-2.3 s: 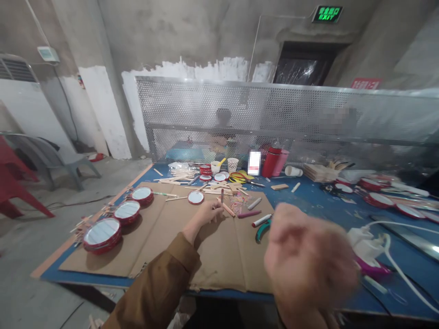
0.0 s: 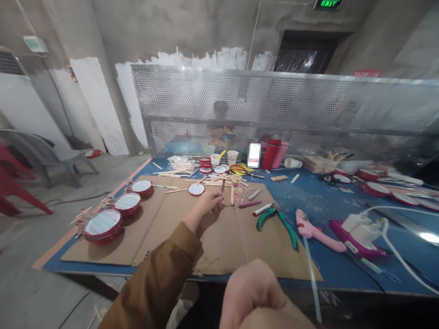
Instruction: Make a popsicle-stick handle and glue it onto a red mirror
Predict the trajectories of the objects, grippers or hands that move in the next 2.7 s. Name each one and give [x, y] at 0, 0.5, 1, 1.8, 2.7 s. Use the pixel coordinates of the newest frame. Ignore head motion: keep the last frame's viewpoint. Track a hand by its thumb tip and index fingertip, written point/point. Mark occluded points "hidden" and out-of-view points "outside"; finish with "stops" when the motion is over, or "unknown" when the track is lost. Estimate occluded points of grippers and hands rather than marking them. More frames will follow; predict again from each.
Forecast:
popsicle-stick handle piece: [223, 187] [223, 187] [223, 187] [224, 192] [220, 198]
left hand: [220, 200]/[223, 202] [221, 200]/[222, 202] [221, 199]/[222, 203] [223, 204]/[220, 208] [219, 207]/[219, 211]

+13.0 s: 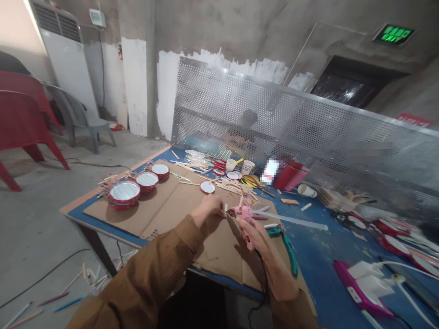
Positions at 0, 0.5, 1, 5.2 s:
right hand: [236, 216]/[243, 229] [236, 217]/[244, 232] [236, 220]/[244, 234] [238, 226]/[249, 238]

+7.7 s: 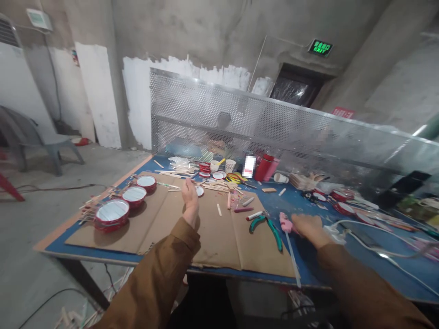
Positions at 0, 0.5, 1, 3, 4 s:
small round red mirror: [199, 191] [199, 191] [198, 187] [224, 211] [223, 211]
popsicle-stick handle piece: hidden [190, 182] [190, 182] [213, 200] hidden

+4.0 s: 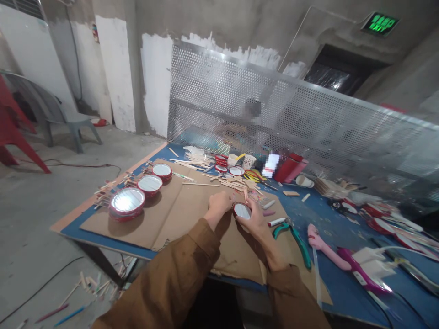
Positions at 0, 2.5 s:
left hand: [234, 199]/[229, 206] [231, 197]/[226, 197]

